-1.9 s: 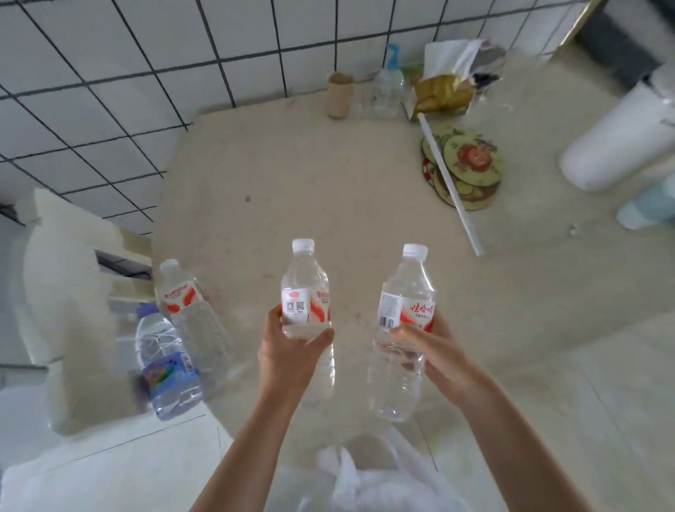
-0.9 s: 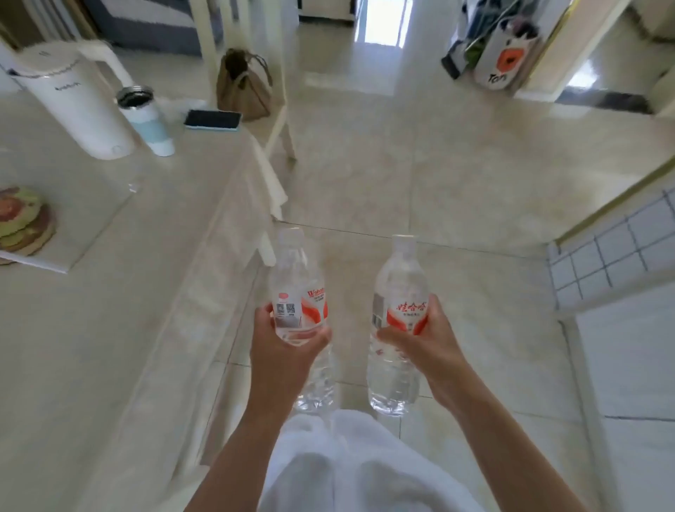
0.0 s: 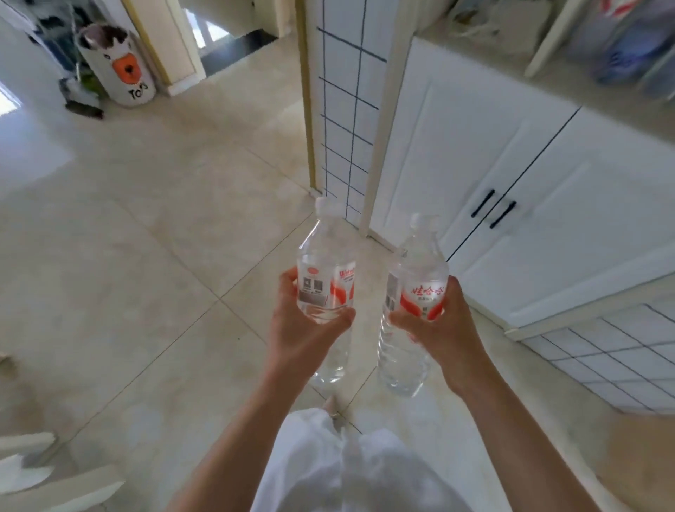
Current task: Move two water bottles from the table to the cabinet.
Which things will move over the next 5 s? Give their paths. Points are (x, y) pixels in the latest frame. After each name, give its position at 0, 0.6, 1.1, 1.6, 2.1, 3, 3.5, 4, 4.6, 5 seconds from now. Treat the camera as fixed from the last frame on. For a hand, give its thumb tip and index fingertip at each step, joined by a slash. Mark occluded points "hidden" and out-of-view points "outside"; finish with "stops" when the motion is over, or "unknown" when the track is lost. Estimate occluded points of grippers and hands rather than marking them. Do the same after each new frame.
clear water bottle with white cap and red-white label: (327, 290) (504, 223) (628, 190) outside outside outside outside outside stops
clear water bottle with white cap and red-white label: (413, 304) (585, 270) outside outside outside outside outside outside stops
left hand: (352, 315)/(317, 281) (506, 260)/(485, 221) (616, 227)/(602, 190) outside outside outside outside outside outside (620, 147)/(626, 134)
right hand: (383, 314)/(415, 277) (540, 280)/(578, 271) (655, 230)/outside outside outside outside outside outside outside outside

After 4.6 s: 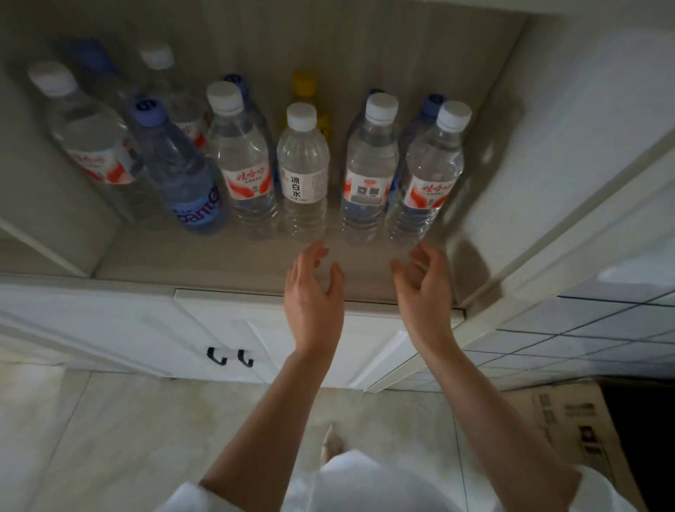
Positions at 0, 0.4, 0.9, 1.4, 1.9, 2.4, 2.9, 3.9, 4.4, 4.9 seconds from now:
left hand: (333, 265)/(323, 244) (201, 384)/(198, 362) outside unknown
right hand: (392, 261)/(416, 243) (280, 351)/(286, 324) outside outside unknown

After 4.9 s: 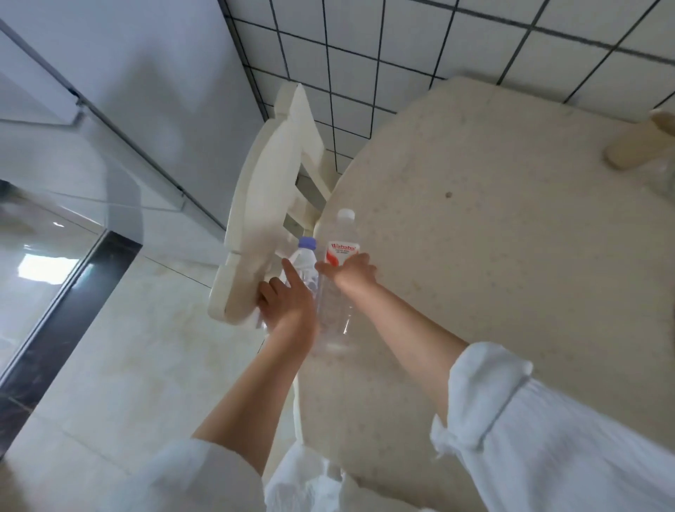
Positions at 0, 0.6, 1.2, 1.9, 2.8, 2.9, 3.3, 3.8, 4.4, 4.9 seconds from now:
water bottle with blue cap and blue label: (301, 277) (312, 297) (421, 388) outside outside outside outside hidden hidden hidden
clear Wahaha bottle with white cap and red English lettering: (339, 278) (368, 315) (506, 427) outside outside outside outside hidden hidden hidden
left hand: (301, 308)/(280, 262) (321, 321)/(297, 270) (428, 432)/(434, 355) outside outside outside unknown
right hand: (316, 261)/(356, 262) (346, 309)/(360, 305) (482, 415)/(506, 415) outside outside outside unknown

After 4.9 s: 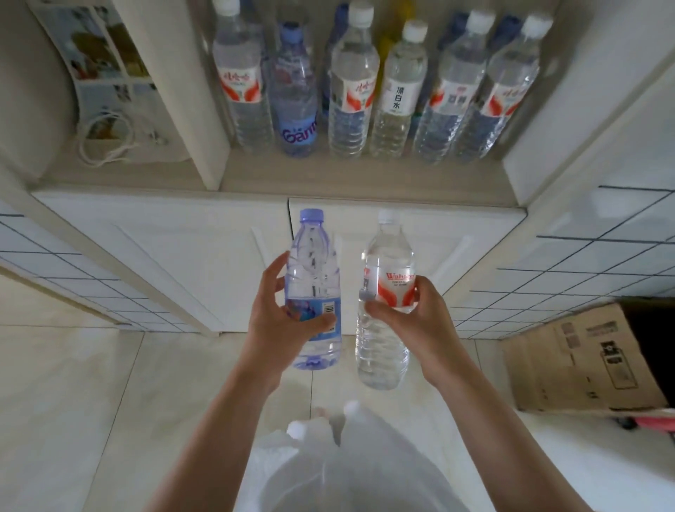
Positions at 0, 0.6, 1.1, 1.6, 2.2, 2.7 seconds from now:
water bottle with blue cap and blue label: (313, 292) (274, 136) (248, 113) (250, 124) (243, 121) (244, 125)
clear Wahaha bottle with white cap and red English lettering: (386, 299) (351, 131) (317, 103) (310, 118) (300, 111) (298, 112)
left hand: (334, 323)/(295, 256) (306, 173)/(250, 112) (278, 150)/(221, 89) (273, 151)/(221, 102) (265, 151)/(211, 94) (250, 177)/(218, 131)
right hand: (364, 302)/(389, 284) (330, 151)/(356, 116) (289, 125)/(332, 88) (287, 162)/(321, 117) (276, 153)/(314, 112) (284, 162)/(315, 136)

